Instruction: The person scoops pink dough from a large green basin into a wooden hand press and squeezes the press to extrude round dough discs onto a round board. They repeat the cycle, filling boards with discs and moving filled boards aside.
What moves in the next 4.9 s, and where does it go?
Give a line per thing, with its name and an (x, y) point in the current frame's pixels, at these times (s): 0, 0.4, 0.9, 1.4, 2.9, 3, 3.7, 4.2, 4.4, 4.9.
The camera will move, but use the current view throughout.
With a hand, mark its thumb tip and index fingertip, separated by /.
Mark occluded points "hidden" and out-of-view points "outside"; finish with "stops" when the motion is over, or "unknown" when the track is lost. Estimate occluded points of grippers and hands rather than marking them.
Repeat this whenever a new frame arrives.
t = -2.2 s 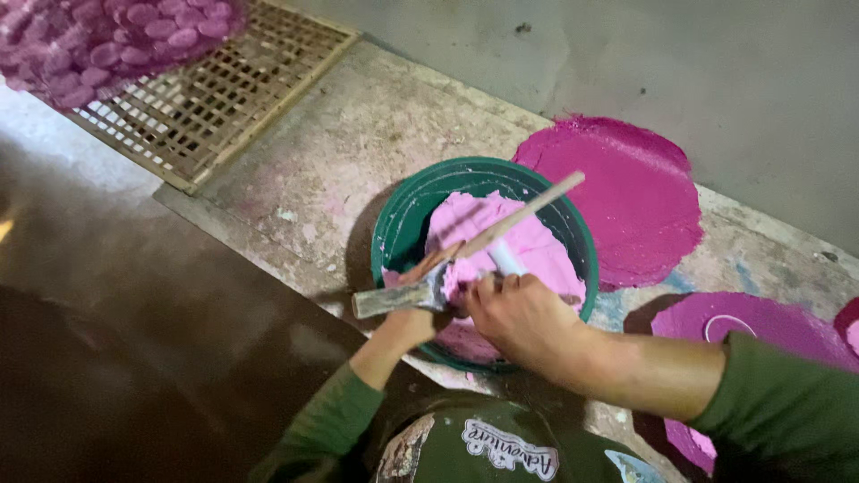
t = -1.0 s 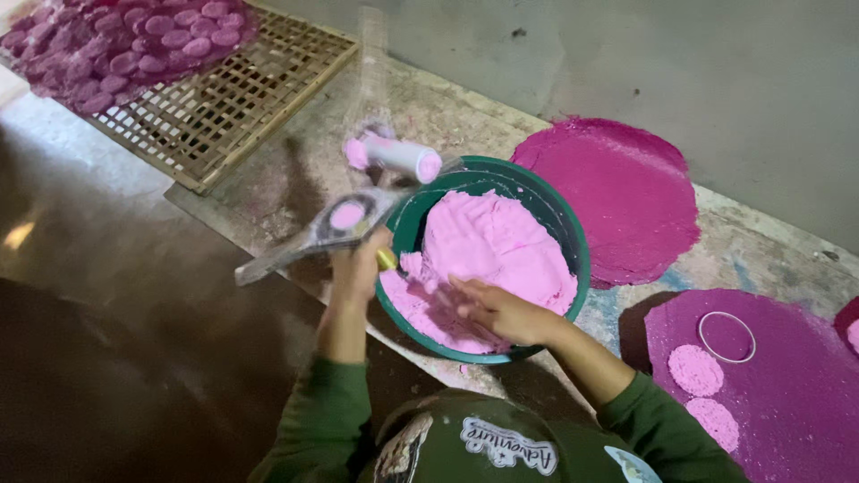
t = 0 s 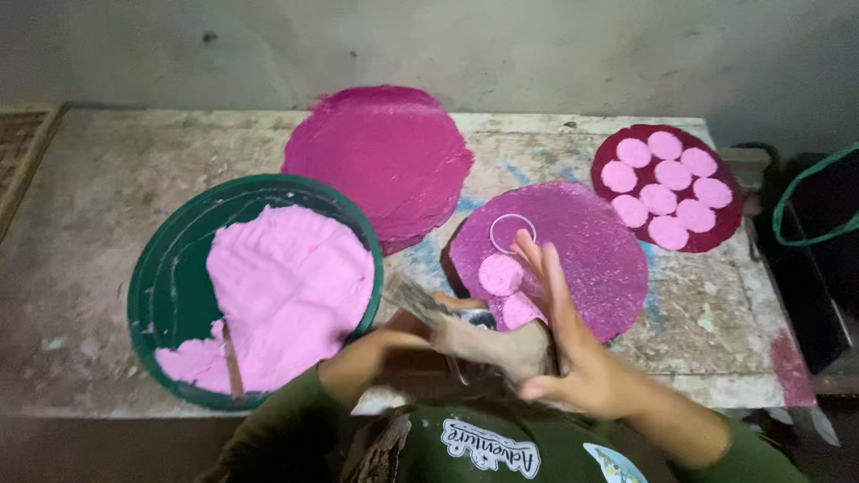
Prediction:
wooden hand press: (486, 342) (639, 284) (662, 297) (647, 316) (532, 263) (529, 260) (524, 260) (539, 291) (548, 298) (613, 326)
white ring mold: (511, 233) (511, 233) (511, 233) (507, 281) (501, 288) (501, 288) (501, 288) (501, 288) (501, 312) (502, 309)
round purple mesh board: (557, 262) (549, 268) (550, 283) stops
left hand: (457, 366)/(470, 332) (488, 232)/(480, 210) (478, 303)/(470, 290) (487, 316)/(496, 302) (461, 202)/(467, 210) (457, 195)/(464, 204) (455, 199)/(464, 206) (468, 225)/(497, 232) (487, 279)/(495, 278) (475, 327)/(483, 303)
right hand: (530, 387)/(528, 286) (615, 370)/(612, 320) (627, 370)/(620, 323) (615, 383)/(622, 338) (556, 278)/(564, 292) (549, 277)/(557, 286) (551, 279)/(562, 303) (569, 315)/(562, 325) (578, 329)/(564, 323) (627, 370)/(591, 352)

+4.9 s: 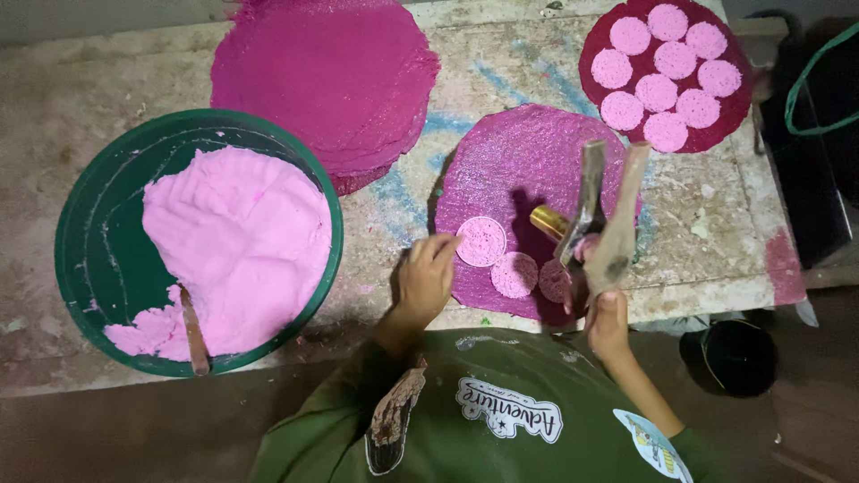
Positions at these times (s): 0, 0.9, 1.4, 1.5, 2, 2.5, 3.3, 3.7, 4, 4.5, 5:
wooden hand press: (600, 247) (626, 263) (630, 263) (632, 263) (675, 258) (666, 251) (625, 215) (496, 162) (456, 160) (472, 147) (475, 157)
white ring mold: (479, 241) (482, 243) (486, 237) (486, 237) (486, 237) (503, 221) (468, 180) (458, 180) stops
round purple mesh board: (534, 212) (534, 212) (534, 212) (536, 213) (519, 178) stops
left hand: (455, 261)/(460, 235) (459, 275)/(471, 239) (452, 230)/(443, 192) (449, 197)/(438, 173) (436, 198)/(440, 183) (488, 247)/(452, 181) (478, 206)/(445, 140) (380, 107)/(419, 113) (349, 113)/(377, 128) (376, 97)/(396, 114) (379, 108)/(399, 122)
right hand: (613, 293)/(577, 275) (640, 308)/(599, 286) (643, 309)/(600, 284) (645, 308)/(604, 283) (679, 318)/(633, 279) (670, 306)/(622, 268) (647, 255)/(594, 244) (537, 172)/(547, 210) (485, 162)/(502, 176) (501, 155)/(521, 153) (506, 161)/(524, 182)

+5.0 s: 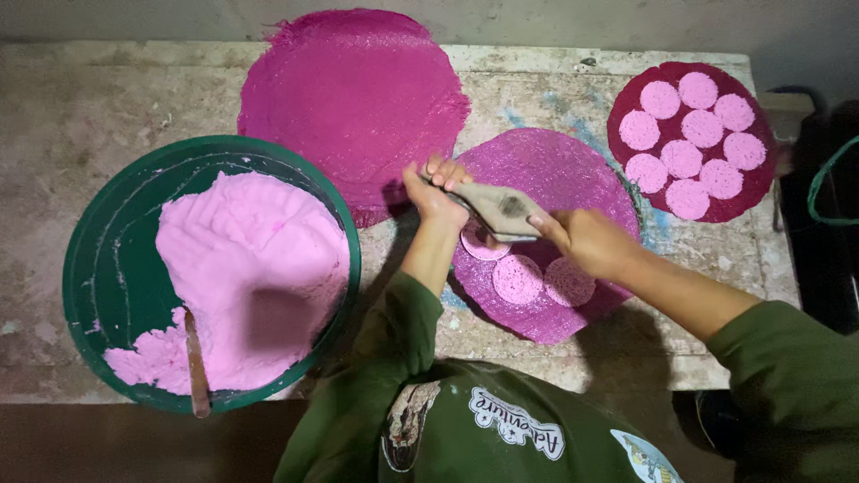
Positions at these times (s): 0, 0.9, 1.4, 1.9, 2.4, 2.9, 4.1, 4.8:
wooden hand press: (501, 212) (575, 208) (638, 256) (598, 297) (364, 451) outside (118, 365) (31, 352)
white ring mold: (486, 237) (486, 235) (500, 182) (491, 183) stops
left hand: (409, 151)/(427, 168) (479, 260)/(476, 200) (519, 215)/(511, 137) (547, 481)/(577, 363) (369, 443)/(380, 412) (220, 477)/(246, 438) (191, 361)/(177, 345) (68, 330)/(11, 327)
right hand: (532, 222)/(546, 241) (612, 244)/(580, 257) (666, 297)/(619, 330) (621, 346)/(599, 404) outside/(440, 406) outside (174, 354)/(138, 337) (170, 345)/(130, 349)

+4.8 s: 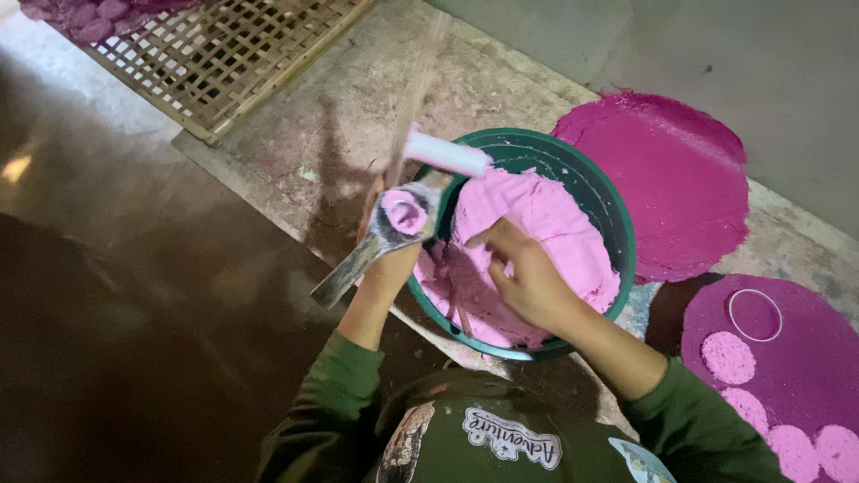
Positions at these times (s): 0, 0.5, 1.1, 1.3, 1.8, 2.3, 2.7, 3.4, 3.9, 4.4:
wooden hand press: (403, 211) (386, 221) (376, 218) (358, 201) (460, 261) (444, 223) (456, 212) (432, 242) (438, 234) (422, 211)
wooden-handled dough knife: (460, 309) (491, 260) (443, 299) (488, 277) (502, 277) (518, 277) (519, 265) (528, 265) (525, 256) (507, 229)
left hand: (430, 211)/(411, 187) (410, 220)/(404, 212) (408, 220)/(404, 212) (393, 202)/(385, 195) (482, 281)/(488, 250) (469, 227)/(443, 189) (473, 224)/(462, 183) (461, 268)/(458, 241) (460, 243)/(456, 210) (452, 218)/(443, 175)
right hand: (496, 270)/(471, 254) (516, 278)/(492, 254) (466, 324)/(454, 299) (522, 300)/(499, 281) (551, 306)/(520, 275) (532, 304)/(523, 270) (537, 286)/(532, 254) (593, 300)/(570, 272) (607, 292)/(576, 264) (576, 273)/(563, 248)

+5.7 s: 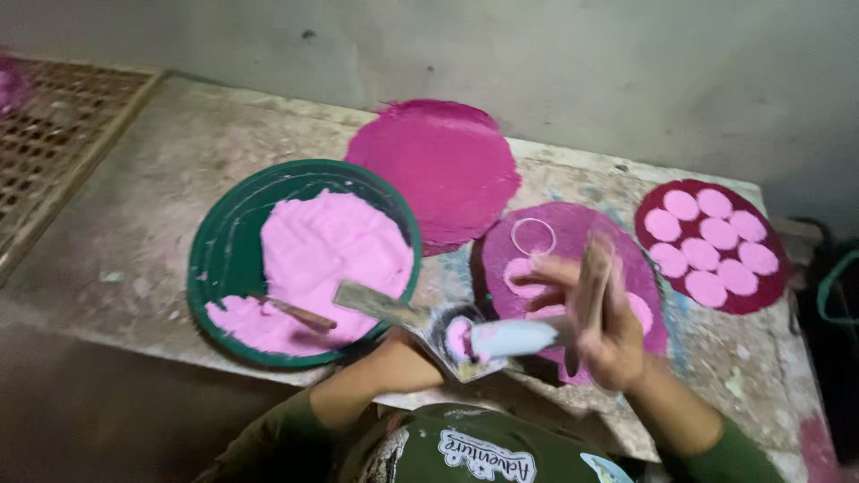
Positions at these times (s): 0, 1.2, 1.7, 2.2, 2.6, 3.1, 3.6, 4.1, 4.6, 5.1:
wooden hand press: (476, 335) (687, 348) (663, 336) (561, 313) (555, 265) (541, 269) (524, 258) (537, 258) (551, 267) (685, 305)
white ring mold: (533, 236) (533, 236) (520, 276) stops
left hand: (481, 374)/(488, 343) (501, 280)/(500, 260) (511, 313)/(515, 295) (508, 235)/(535, 225) (481, 201)/(490, 209) (471, 214)/(481, 223) (464, 198)/(471, 209) (479, 197)/(484, 208) (491, 209)/(504, 213) (515, 306)/(526, 251)
right hand: (580, 321)/(574, 262) (645, 412)/(653, 379) (632, 402)/(627, 361) (610, 354)/(569, 378) (592, 278)/(594, 329) (569, 281)/(584, 322) (551, 276)/(552, 290) (565, 274)/(568, 294) (584, 293)/(567, 304) (706, 347)/(652, 336)

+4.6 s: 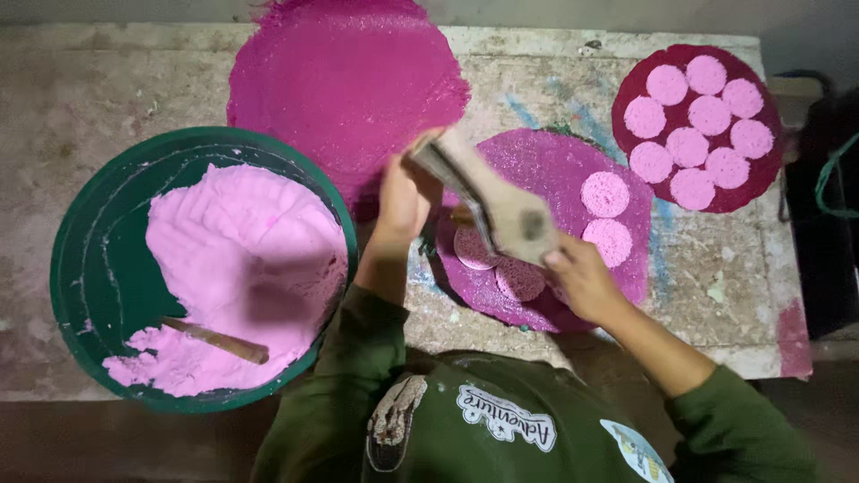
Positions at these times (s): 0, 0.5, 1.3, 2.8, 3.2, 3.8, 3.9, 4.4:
wooden hand press: (513, 221) (673, 247) (606, 318) (58, 357) (93, 351) (109, 338) (149, 339) (200, 315)
wooden-handled dough knife: (216, 339) (216, 339) (216, 339) (178, 335) (241, 343) (258, 367) (245, 345) (194, 358)
white ring mold: (476, 247) (483, 238) (556, 230) stops
left hand: (429, 160)/(447, 158) (479, 265)/(483, 196) (563, 322)/(583, 265) (109, 346)/(109, 340) (121, 325)/(106, 321) (143, 319)/(70, 308) (177, 318)/(117, 294) (237, 328)/(222, 287)
right hand: (554, 254)/(536, 255) (696, 303)/(634, 280) (606, 364)/(616, 339) (228, 339)/(228, 317) (299, 329)/(255, 319) (315, 361)/(294, 350) (296, 339)/(282, 329) (289, 344)/(251, 322)

